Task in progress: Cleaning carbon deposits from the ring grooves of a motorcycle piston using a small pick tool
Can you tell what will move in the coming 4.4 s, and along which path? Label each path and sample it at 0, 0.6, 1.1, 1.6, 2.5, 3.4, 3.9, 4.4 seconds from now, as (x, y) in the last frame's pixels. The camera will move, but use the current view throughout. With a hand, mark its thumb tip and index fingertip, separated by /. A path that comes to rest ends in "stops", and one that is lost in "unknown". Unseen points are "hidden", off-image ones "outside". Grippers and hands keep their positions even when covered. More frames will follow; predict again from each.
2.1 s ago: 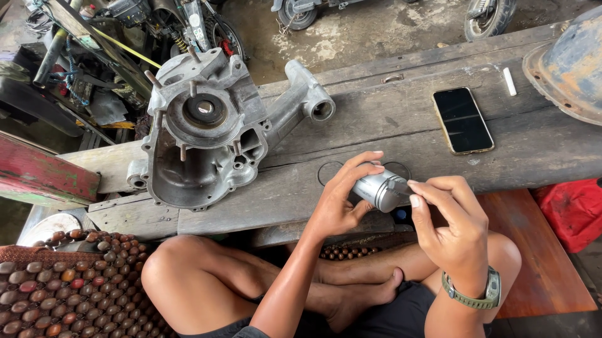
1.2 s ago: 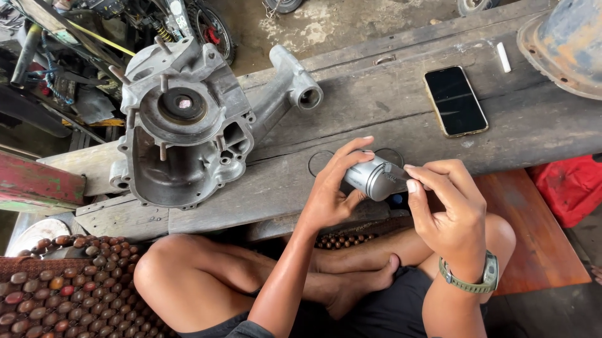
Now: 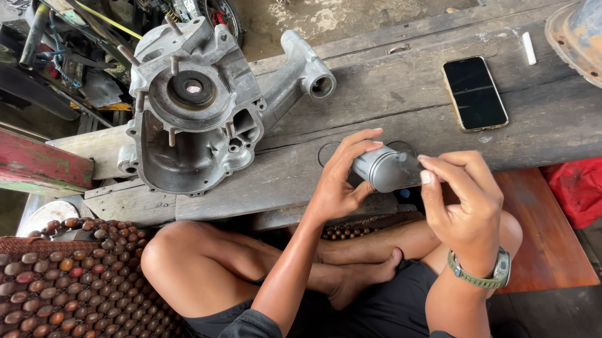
thin dark metal scraping tool: (420, 166) (413, 169) (403, 172) (414, 163) (400, 173) (406, 166) (410, 167) (402, 172)
right hand: (426, 173)/(423, 159) (419, 175)/(415, 161) (413, 177)/(409, 164) (420, 169)/(417, 157) (415, 170)/(413, 157) (411, 172)/(407, 159) (415, 171)/(413, 158) (411, 176)/(408, 162)

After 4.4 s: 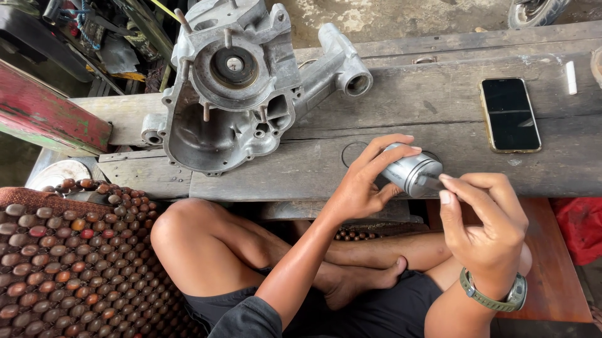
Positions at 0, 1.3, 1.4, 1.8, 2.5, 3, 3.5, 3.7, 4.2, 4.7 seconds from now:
silver motorcycle piston: (413, 173) (411, 174) (412, 174) (412, 174) (409, 170) (403, 165) stops
thin dark metal scraping tool: (439, 185) (459, 186) (443, 187) (439, 189) (433, 189) (438, 182) stops
left hand: (400, 191)/(415, 152) (403, 193)/(414, 147) (401, 194)/(411, 145) (403, 192)/(413, 150) (408, 190)/(408, 148) (409, 188)/(399, 141) stops

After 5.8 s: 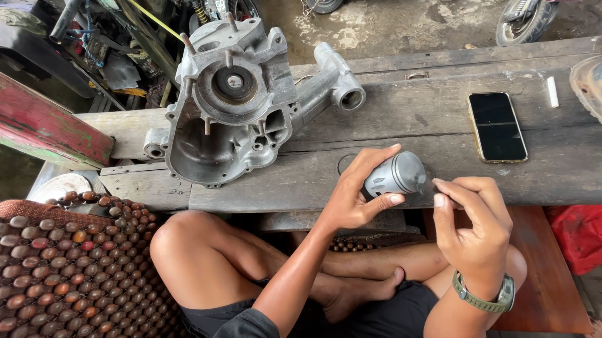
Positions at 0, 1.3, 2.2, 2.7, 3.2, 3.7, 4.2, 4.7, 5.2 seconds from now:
silver motorcycle piston: (395, 176) (392, 181) (393, 180) (393, 177) (392, 175) (391, 176) (391, 176) (364, 170) (353, 145)
thin dark metal scraping tool: (434, 188) (425, 199) (432, 194) (433, 191) (428, 191) (431, 190) (429, 188) (421, 188) (434, 187)
left hand: (403, 201)/(397, 149) (404, 206)/(392, 156) (406, 206)/(397, 153) (405, 204)/(391, 152) (403, 203)/(388, 151) (403, 203)/(392, 153) (400, 202)/(390, 152) (372, 198)/(360, 148) (367, 163)/(344, 127)
right hand: (440, 196)/(438, 183) (433, 207)/(431, 192) (437, 203)/(436, 189) (439, 198)/(439, 185) (433, 202)/(432, 187) (437, 199)/(436, 184) (435, 197)/(432, 183) (429, 194)/(426, 180) (415, 192)/(427, 172)

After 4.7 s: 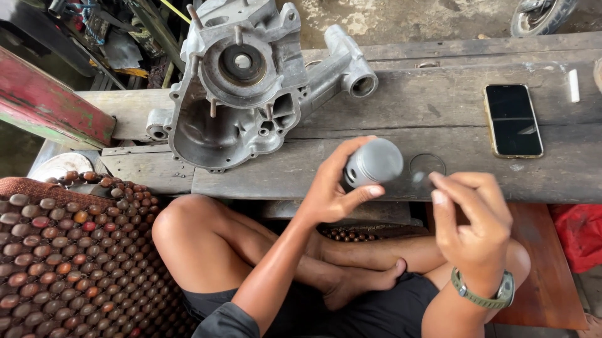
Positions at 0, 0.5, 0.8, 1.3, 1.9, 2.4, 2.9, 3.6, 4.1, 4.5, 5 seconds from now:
silver motorcycle piston: (374, 162) (364, 137) (400, 127) (405, 132) (390, 154) stops
thin dark metal scraping tool: (433, 183) (445, 182) (438, 188) (456, 184) (461, 216) (423, 229) (402, 247) (378, 234) (349, 217) (348, 212) (345, 223)
thin dark piston ring: (427, 169) (427, 169) (427, 169) (445, 163) (398, 199) (380, 203) (366, 213) (341, 205) (313, 206) (309, 201) (322, 208)
left hand: (381, 192)/(372, 140) (377, 156)/(354, 118) (410, 149)/(389, 108) (414, 159)/(395, 111) (373, 194)/(390, 191) (358, 200)/(366, 208) (356, 213)/(359, 217) (322, 200)/(339, 182) (286, 206)/(307, 181) (276, 198)/(308, 182) (296, 206)/(317, 181)
right hand: (441, 190)/(439, 175) (425, 187)/(438, 167) (421, 186)/(425, 182) (446, 181)/(444, 177) (425, 200)/(417, 203) (400, 204)/(399, 205) (380, 219)/(384, 215) (355, 219)/(375, 209) (345, 217)/(350, 211) (347, 211)/(347, 204) (346, 217)/(343, 209)

